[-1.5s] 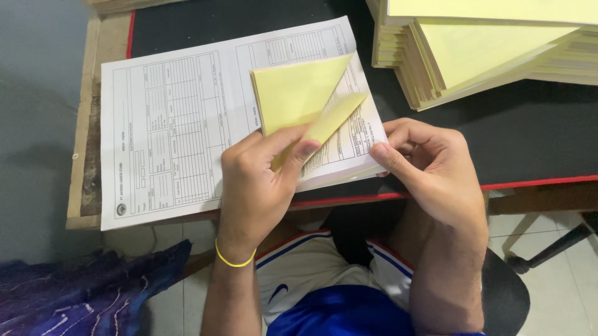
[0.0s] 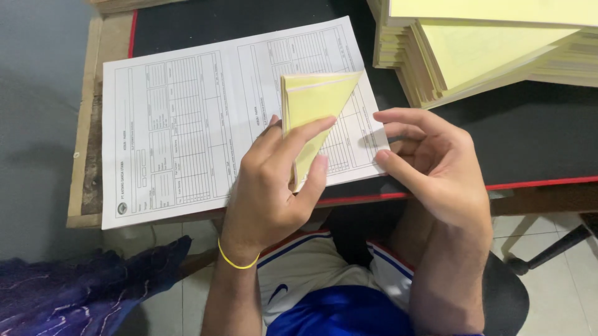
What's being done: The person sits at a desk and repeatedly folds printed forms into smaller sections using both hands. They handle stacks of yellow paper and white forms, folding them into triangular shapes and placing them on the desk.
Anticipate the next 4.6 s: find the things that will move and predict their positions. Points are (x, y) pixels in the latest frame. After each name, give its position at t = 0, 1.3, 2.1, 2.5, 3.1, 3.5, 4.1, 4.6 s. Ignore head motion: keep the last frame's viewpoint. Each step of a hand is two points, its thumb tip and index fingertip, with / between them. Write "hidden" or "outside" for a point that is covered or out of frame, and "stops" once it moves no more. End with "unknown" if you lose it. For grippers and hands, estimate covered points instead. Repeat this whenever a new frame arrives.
left hand: (322, 157)/(331, 122) (332, 161)/(320, 115) (299, 140)/(294, 104) (285, 149)/(330, 122) (350, 185)/(326, 116) (287, 145)/(314, 97) (325, 154)/(321, 117) (319, 151)/(315, 107)
right hand: (376, 154)/(375, 121) (373, 139)/(377, 158) (378, 142)/(377, 160) (374, 144)/(388, 166) (385, 139)/(368, 144) (380, 153)/(368, 123) (373, 144)/(367, 118) (378, 152)/(369, 121)

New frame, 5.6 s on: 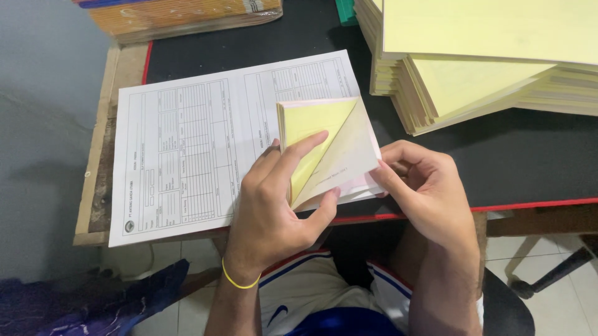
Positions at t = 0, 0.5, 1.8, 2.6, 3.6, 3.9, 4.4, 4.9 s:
bundle of white forms with yellow back: (243, 147) (243, 148) (244, 147) (390, 242) outside outside outside outside
left hand: (333, 190)/(323, 137) (302, 164)/(297, 118) (308, 161)/(297, 126) outside/(428, 310) outside/(551, 154) outside/(568, 113) outside/(560, 202) outside
right hand: (372, 164)/(368, 173) (371, 165)/(376, 179) (401, 150)/(373, 156) (513, 234)/(497, 220) outside outside outside outside

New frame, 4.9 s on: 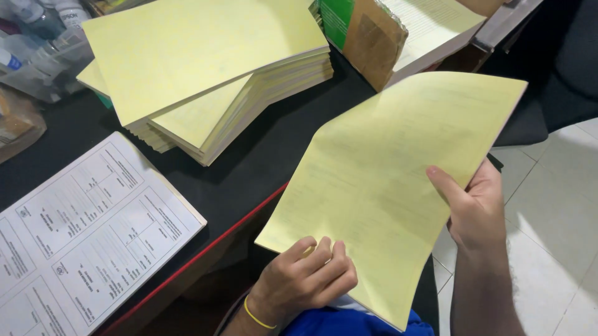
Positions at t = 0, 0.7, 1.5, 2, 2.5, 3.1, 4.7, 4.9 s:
bundle of white forms with yellow back: (392, 187) (397, 96) outside outside outside outside outside outside
left hand: (346, 256)/(342, 264) (279, 111)/(266, 79) outside outside outside outside (249, 44)/(193, 28) (244, 90)/(162, 80)
right hand: (431, 168)/(436, 141) (469, 95)/(473, 100) (425, 7)/(428, 0) outside (384, 24)/outside (393, 35)/(409, 5) outside outside

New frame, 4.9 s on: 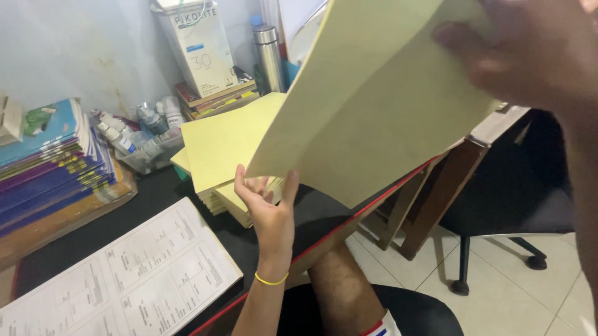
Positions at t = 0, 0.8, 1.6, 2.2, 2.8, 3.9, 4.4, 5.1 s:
bundle of white forms with yellow back: (383, 93) (243, 120) (252, 138) (255, 145) (252, 145) (255, 146) (253, 157) (253, 157)
left hand: (292, 173)/(241, 165) (165, 145)/(158, 141) (191, 165)/(190, 162) (195, 164)/(173, 163) (187, 165)/(168, 152) (192, 163)/(185, 148) (192, 163)/(187, 157) (212, 299)/(183, 288)
right hand: (451, 18)/(479, 8) (287, 55)/(311, 39) (286, 100)/(290, 89) (289, 99)/(291, 90) (288, 101)/(289, 91) (315, 78)/(300, 75) (282, 109)/(282, 115) (281, 106)/(282, 109)

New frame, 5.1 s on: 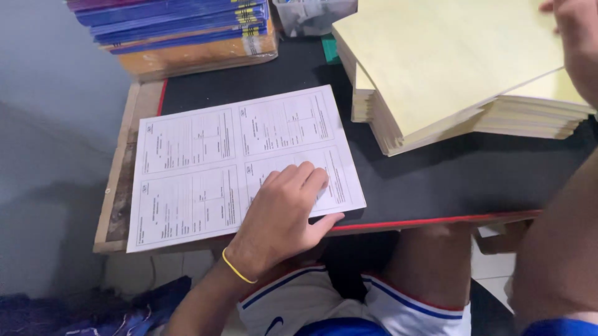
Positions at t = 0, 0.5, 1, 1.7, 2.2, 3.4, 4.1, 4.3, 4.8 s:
left hand: (341, 218)/(320, 194) (330, 220)/(315, 196) (300, 196)/(296, 178) (298, 191)/(289, 188) (289, 195)/(294, 178) (290, 190)/(293, 179) (303, 196)/(292, 187) (312, 215)/(292, 187) (279, 186)/(274, 159)
right hand: outside/(550, 7) (354, 188)/(349, 199) (359, 189)/(354, 192) (362, 173)/(342, 190) (350, 185)/(347, 197) (337, 194)/(343, 157) (335, 183)/(343, 195) (335, 183)/(344, 195) (342, 182)/(338, 193)

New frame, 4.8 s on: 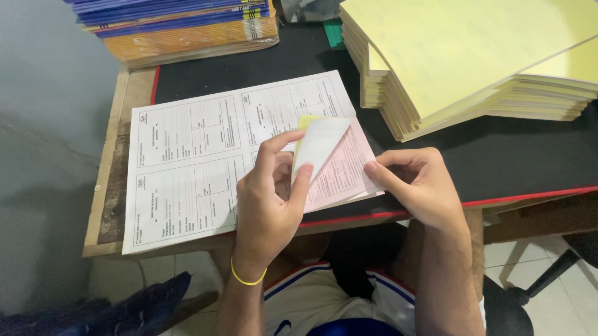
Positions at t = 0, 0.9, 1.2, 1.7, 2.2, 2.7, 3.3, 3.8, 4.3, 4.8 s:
left hand: (305, 168)/(301, 137) (315, 174)/(313, 146) (337, 186)/(354, 164) (345, 195)/(337, 159) (342, 187)/(331, 157) (330, 177)/(331, 155) (332, 175)/(332, 148) (354, 193)/(340, 159) (355, 196)/(333, 158) (334, 189)/(320, 144)
right hand: (367, 165)/(362, 177) (371, 174)/(357, 168) (367, 173)/(367, 153) (359, 175)/(376, 160) (369, 168)/(377, 157) (367, 170)/(377, 158) (384, 163)/(382, 149) (375, 170)/(375, 146) (361, 170)/(371, 137) (361, 177)/(366, 140)

